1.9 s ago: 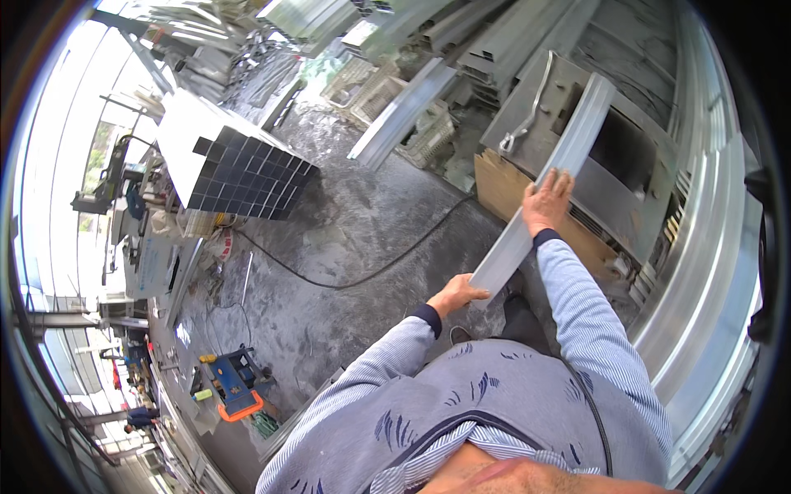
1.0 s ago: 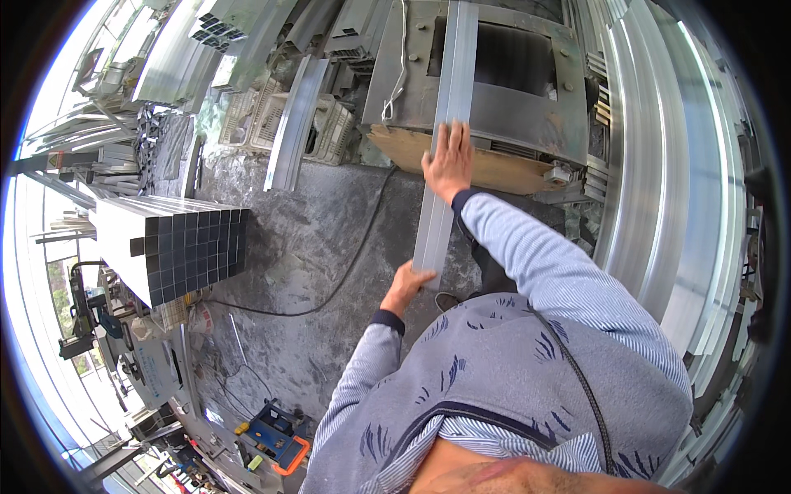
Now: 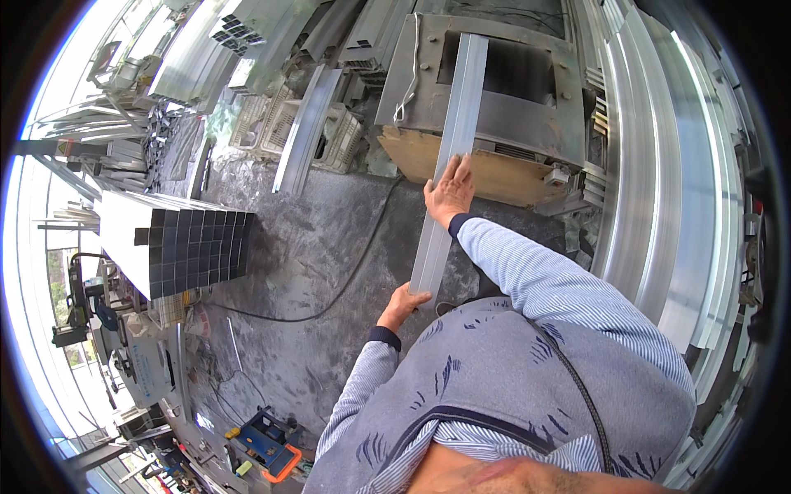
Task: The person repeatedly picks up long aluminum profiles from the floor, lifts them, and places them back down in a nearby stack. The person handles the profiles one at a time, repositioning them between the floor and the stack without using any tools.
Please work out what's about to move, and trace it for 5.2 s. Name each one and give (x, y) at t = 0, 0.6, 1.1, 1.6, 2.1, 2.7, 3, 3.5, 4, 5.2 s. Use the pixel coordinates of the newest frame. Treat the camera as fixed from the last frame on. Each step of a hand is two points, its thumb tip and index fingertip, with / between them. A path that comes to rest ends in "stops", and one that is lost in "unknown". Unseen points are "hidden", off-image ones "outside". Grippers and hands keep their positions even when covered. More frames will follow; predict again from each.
grooved aluminum profile: (454, 163) (444, 165) (469, 63) (458, 104) (449, 175) (462, 81) (472, 60) (458, 144) (446, 213) (440, 237)
left hand: (431, 294)/(426, 287) (423, 307)/(421, 291) (476, 152)/(446, 139) (452, 230)/(428, 212) (432, 309)/(411, 294) (457, 194)/(430, 173) (470, 154)/(439, 136) (443, 277)/(418, 259) (431, 332)/(405, 314) (414, 335)/(416, 329)
right hand: (432, 181)/(459, 154) (429, 182)/(459, 150) (459, 65)/(469, 36) (443, 131)/(449, 98) (425, 222)/(435, 187) (444, 102)/(453, 72) (455, 69)/(466, 45) (432, 186)/(443, 151) (419, 252)/(434, 213) (425, 278)/(431, 273)

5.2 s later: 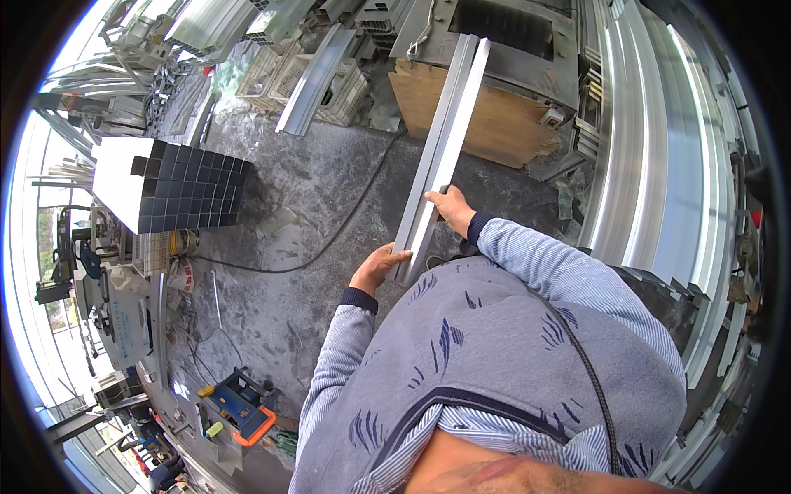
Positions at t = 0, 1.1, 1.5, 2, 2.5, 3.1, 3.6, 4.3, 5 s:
grooved aluminum profile: (442, 154) (448, 135) (468, 59) (472, 35) (462, 84) (454, 104) (478, 35) (462, 100) (461, 65)
left hand: (411, 251)/(412, 250) (433, 256)/(430, 249) (454, 152)/(448, 148) (467, 97)/(462, 98) (446, 192)/(440, 187) (434, 228)/(429, 220) (472, 95)/(467, 96) (439, 209)/(435, 202) (436, 172)/(437, 171)
right hand: (425, 193)/(431, 194) (424, 168)/(447, 134) (450, 68)/(471, 47) (459, 30)/(475, 14) (441, 105)/(460, 80) (429, 137)/(449, 109) (465, 29)/(484, 15) (438, 123)/(465, 97) (445, 81)/(474, 58)

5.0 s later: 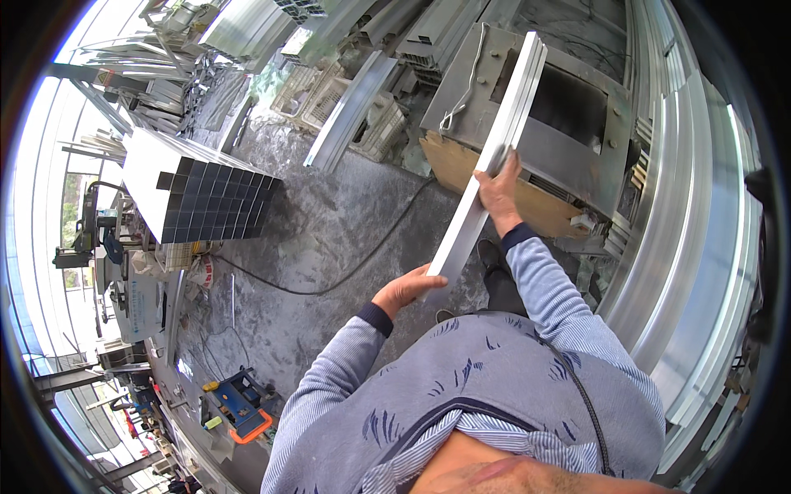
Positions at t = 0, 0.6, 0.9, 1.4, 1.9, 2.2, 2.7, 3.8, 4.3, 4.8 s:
grooved aluminum profile: (496, 154) (530, 87) (520, 113) (489, 188) (494, 162) (520, 95) (518, 123) (467, 239) (438, 262) (378, 351)
left hand: (445, 281)/(449, 269) (517, 172)/(491, 153) (491, 226)/(466, 203) (442, 311)/(420, 290) (449, 288)/(430, 270) (498, 185)/(475, 161) (488, 231)/(466, 208) (426, 344)/(405, 321) (385, 370)/(367, 352) (343, 447)/(376, 438)
right hand: (476, 170)/(512, 145) (514, 89)/(529, 66) (497, 129)/(513, 101) (452, 225)/(474, 194) (455, 206)/(478, 175) (499, 98)/(519, 76) (494, 142)/(511, 113) (431, 262)/(458, 230) (451, 257)/(458, 245) (375, 308)/(380, 309)

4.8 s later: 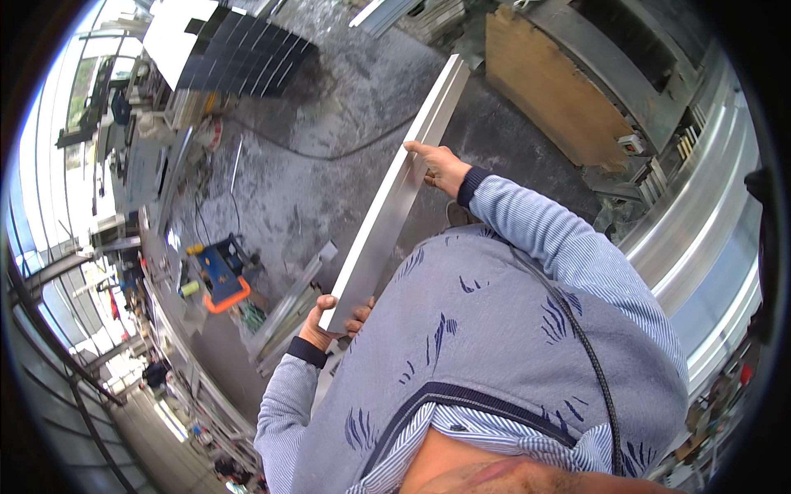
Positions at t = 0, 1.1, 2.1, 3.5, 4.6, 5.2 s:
grooved aluminum profile: (398, 188) (320, 317) (314, 376) (298, 373) (322, 350) (317, 356)
left hand: (326, 299)/(367, 297) (350, 366)/(375, 350) (334, 377)/(346, 371) (314, 358)/(327, 364) (334, 334)/(346, 346) (335, 334)/(343, 348)
right hand: (406, 142)/(407, 151) (491, 196)/(483, 189) (387, 224)/(389, 219) (369, 285)/(371, 282) (363, 302)/(366, 301) (367, 293)/(368, 291)

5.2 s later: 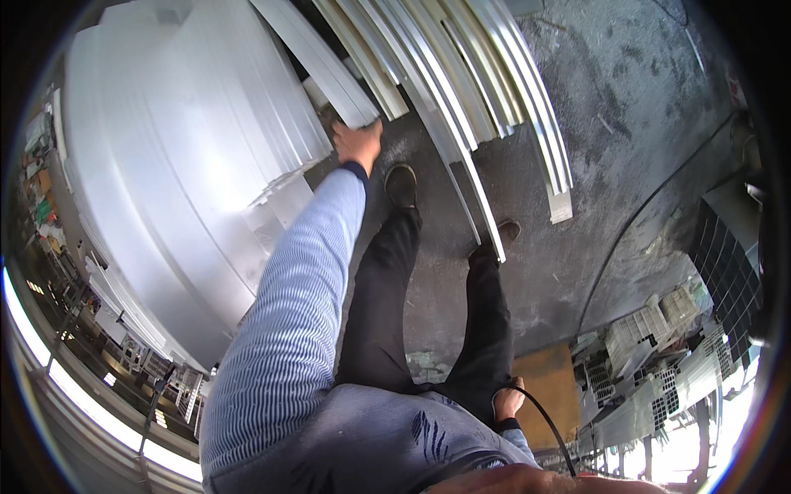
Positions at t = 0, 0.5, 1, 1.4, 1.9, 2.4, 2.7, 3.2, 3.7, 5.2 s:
left hand: (380, 125)/(333, 127) (384, 286)/(364, 279) (418, 344)/(409, 338) (399, 362)/(388, 341) (388, 367)/(382, 357) (408, 377)/(398, 376) (464, 397)/(456, 388) (460, 397)/(450, 389) (520, 388)/(513, 379) (615, 386)/(616, 376)
right hand: (508, 385)/(508, 382) (511, 339)/(513, 336) (585, 292)/(583, 282) (571, 323)/(571, 316) (527, 353)/(531, 341) (526, 366)/(529, 358) (535, 371)/(537, 364) (541, 376)/(543, 371) (549, 382)/(549, 378) (576, 432)/(579, 433)

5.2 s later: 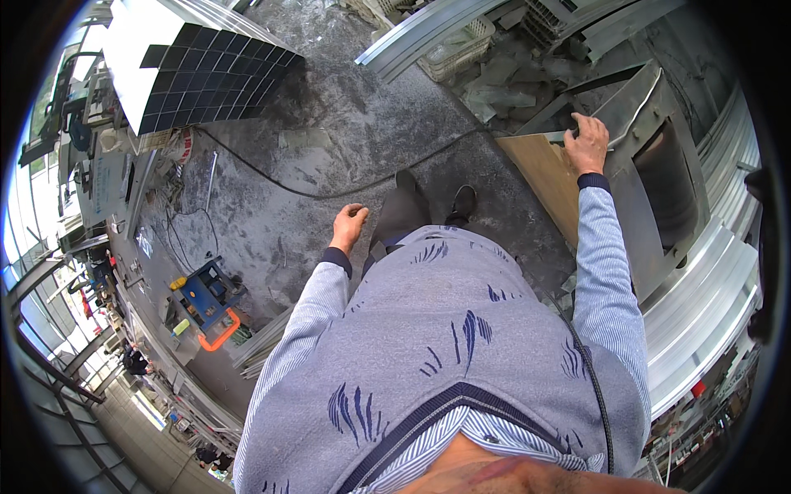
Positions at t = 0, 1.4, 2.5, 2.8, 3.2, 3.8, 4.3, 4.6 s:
grooved aluminum profile: (423, 17) (376, 20) outside outside (552, 87) (585, 259) (603, 297) (645, 251)
left hand: (366, 210)/(362, 208) (371, 69)/(375, 79) (348, 86)/(348, 90) (319, 127)/(315, 130) (346, 216)/(343, 205) (437, 279)/(421, 256) (477, 308)/(475, 295) (549, 288)/(546, 274)
right hand: (571, 130)/(574, 114) (580, 164)/(587, 145) (571, 154)/(579, 138) (565, 144)/(573, 129) (504, 120)/(515, 100) (548, 201)/(544, 196) (560, 234)/(566, 231) (614, 197)/(646, 208)

